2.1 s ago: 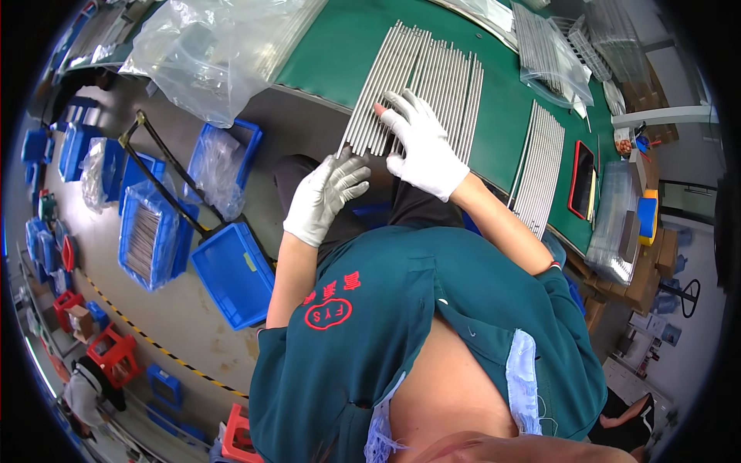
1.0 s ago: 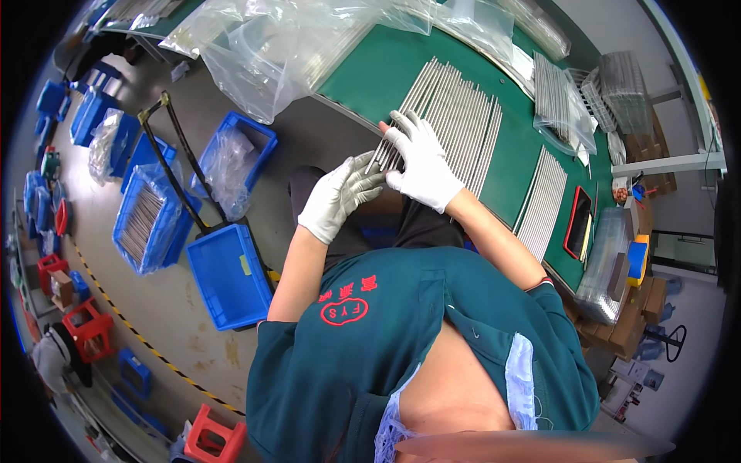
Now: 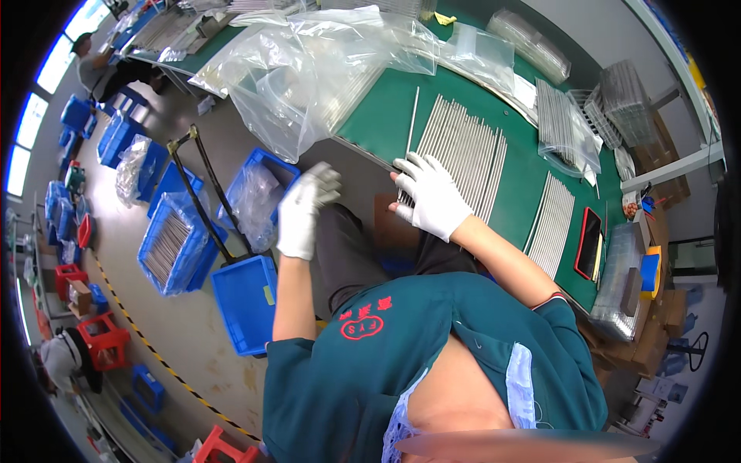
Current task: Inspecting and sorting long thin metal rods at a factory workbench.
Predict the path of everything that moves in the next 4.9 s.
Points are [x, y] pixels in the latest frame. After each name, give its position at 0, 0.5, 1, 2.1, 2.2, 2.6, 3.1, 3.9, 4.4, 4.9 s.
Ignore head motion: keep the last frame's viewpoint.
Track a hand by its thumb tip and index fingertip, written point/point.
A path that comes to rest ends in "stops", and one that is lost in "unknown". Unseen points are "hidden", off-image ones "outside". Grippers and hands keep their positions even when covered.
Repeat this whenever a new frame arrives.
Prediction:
clear plastic bag of rods: [301, 88] [302, 84] [321, 93] [305, 84] [306, 84] [302, 84] [303, 84] [301, 76] [320, 78] [320, 78]
large row of metal rods: [459, 156] [456, 163] [457, 171] stops
bunch of four metal rods: hidden hidden hidden hidden hidden hidden hidden hidden [208, 203] [387, 167]
left hand: [312, 179]/[323, 169] [324, 103]/[309, 101] [324, 117]/[329, 110] [288, 96]/[285, 93] [288, 96]/[281, 94] [284, 80]/[280, 74] [293, 78]/[289, 72] [298, 87]/[292, 81] [198, 250]/[209, 257] [345, 216]/[345, 220]
right hand: [393, 207]/[397, 173] [396, 198]/[401, 165] [382, 167]/[390, 123] [403, 171]/[401, 151] [401, 172]/[400, 151] [401, 172]/[401, 151] [398, 171]/[398, 150] [397, 170]/[396, 150] [409, 157]/[410, 137] [494, 113]/[498, 112]

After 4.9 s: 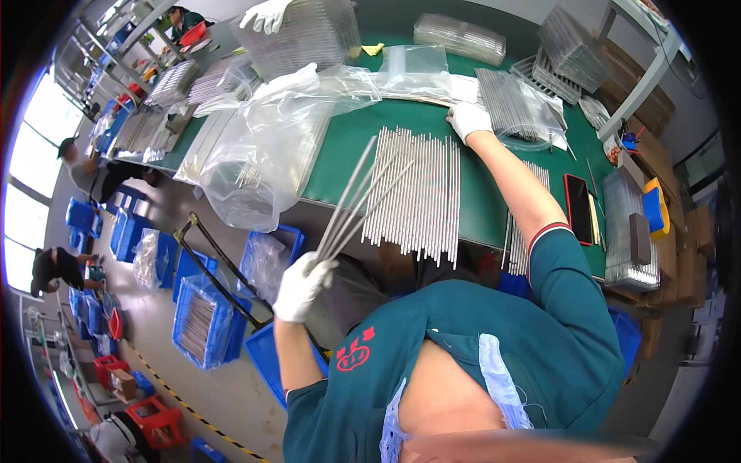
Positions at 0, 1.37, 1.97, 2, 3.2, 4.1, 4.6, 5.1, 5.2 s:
bunch of four metal rods: [351, 211] [355, 202] [364, 213] [364, 213] [374, 224] [383, 233] [385, 235] [395, 241] [398, 244]
small metal gauge: hidden [439, 165] [448, 189] [448, 189] [444, 175] [450, 171] [443, 178] [466, 166] [456, 157]
left hand: [326, 264]/[329, 267] [331, 265]/[333, 263] [334, 269]/[337, 269] [335, 269]/[338, 269] [329, 265]/[331, 267] [331, 271]/[332, 272] [334, 274]/[335, 275] [337, 278]/[341, 283] [338, 281]/[342, 285]
right hand: [447, 120]/[451, 117] [442, 164]/[436, 161] [451, 190]/[443, 183] [450, 193]/[442, 186] [449, 179]/[441, 169] [456, 177]/[447, 168] [449, 183]/[440, 174] [467, 169]/[459, 158] [462, 161]/[455, 151]

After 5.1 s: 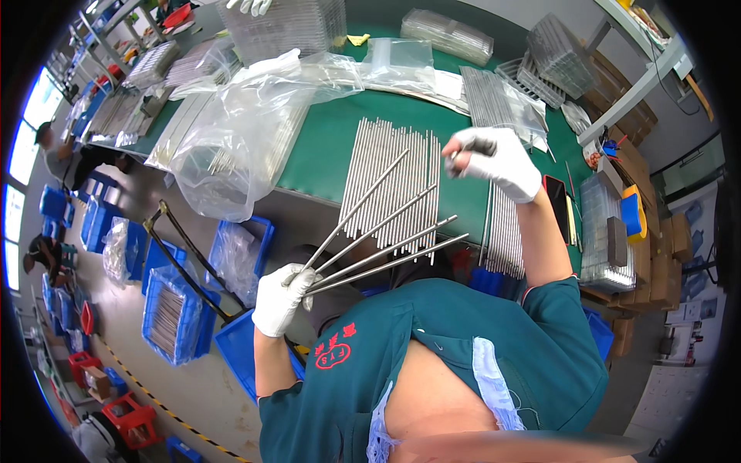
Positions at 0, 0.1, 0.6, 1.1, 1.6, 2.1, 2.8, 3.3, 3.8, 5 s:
clear plastic bag of rods: [239, 148] [239, 148] [239, 148] [239, 148] [239, 148] [239, 148] [240, 141] [256, 132] [250, 139] [256, 138]
bunch of four metal rods: [373, 235] [376, 239] [380, 249] [369, 238] [331, 200] [337, 159] [374, 103] [377, 107] [378, 109] [387, 106]
small metal gauge: [450, 161] [441, 152] [430, 172] [463, 130] hidden hidden hidden hidden hidden hidden
left hand: [312, 272]/[316, 277] [313, 275]/[317, 280] [317, 278]/[321, 284] [313, 265]/[318, 274] [328, 210]/[347, 212] [322, 172]/[325, 161] [280, 136]/[283, 125] [233, 117]/[230, 117] [243, 141]/[246, 133] [249, 128]/[250, 126]
right hand: [452, 164]/[443, 153] [447, 156]/[439, 146] [436, 178]/[426, 168] [461, 136]/[457, 131] [409, 166]/[400, 165] [344, 144]/[345, 138] [356, 102]/[367, 101] [361, 107]/[371, 100] [363, 108]/[372, 106] [372, 103]/[380, 99]

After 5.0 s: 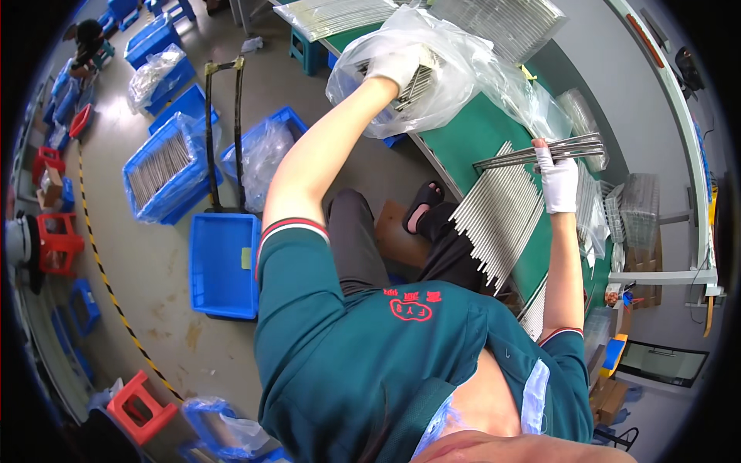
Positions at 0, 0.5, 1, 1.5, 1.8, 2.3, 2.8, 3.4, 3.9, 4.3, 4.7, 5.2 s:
cream paper label card: hidden [404, 72] [404, 72] [404, 72] [404, 72] [404, 72] [400, 74] [368, 84] [333, 103] [325, 105] [297, 142] [250, 175]
left hand: [411, 63]/[409, 62] [389, 97]/[385, 97] [369, 103]/[374, 91] [365, 125]/[381, 112] [365, 130]/[378, 119] [382, 92]/[382, 88] [394, 90]/[392, 90] [322, 101]/[319, 92] [305, 121]/[302, 115] [289, 120]/[285, 109] [254, 130]/[264, 128] [268, 144]/[280, 163]

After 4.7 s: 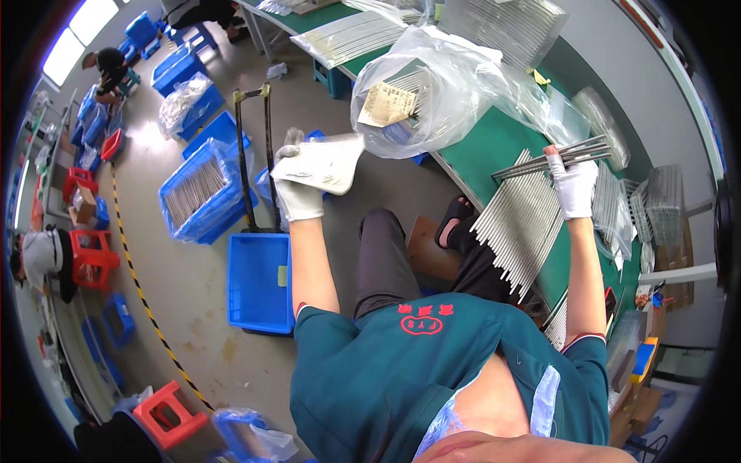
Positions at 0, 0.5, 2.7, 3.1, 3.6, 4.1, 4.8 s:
cream paper label card: [324, 163] [282, 195] [307, 200] [308, 199] [303, 194] [303, 192] [386, 221]
left hand: [284, 154]/[293, 152] [298, 166]/[309, 183] [319, 172]/[343, 195] [319, 172]/[343, 195] [313, 168]/[338, 187] [313, 166]/[332, 185] [369, 209]/[372, 207]

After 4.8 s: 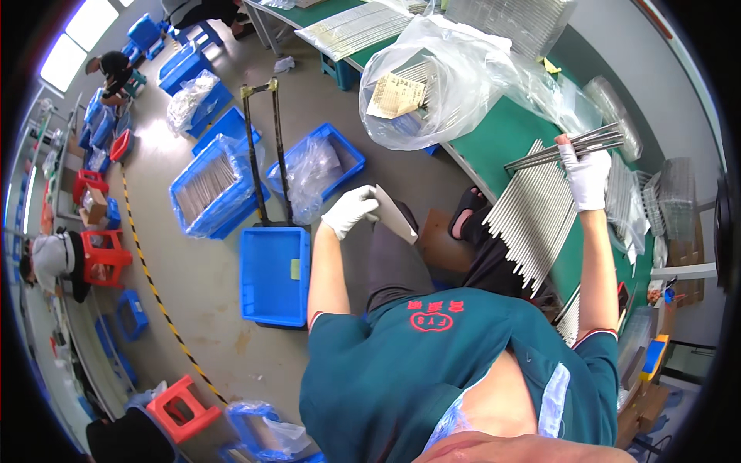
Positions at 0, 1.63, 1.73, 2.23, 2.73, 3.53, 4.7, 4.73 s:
bunch of four metal rods: [565, 148] [563, 149] [563, 148] [569, 148] [567, 147] [553, 140] [540, 132] [540, 133]
cream paper label card: [396, 214] [373, 177] [350, 162] [343, 280] [296, 239] hidden hidden hidden
left hand: [379, 203]/[382, 201] [352, 182]/[351, 178] [336, 178]/[335, 177] [342, 301]/[338, 297] [294, 251]/[291, 246] [387, 85]/[384, 81] [559, 123]/[561, 120] [559, 125]/[559, 122]
right hand: [559, 138]/[561, 138] [553, 139]/[559, 139] [554, 138]/[560, 140] [564, 135]/[564, 135] [562, 135]/[560, 134] [543, 133]/[545, 133] [599, 160]/[587, 147] [599, 162]/[587, 149]

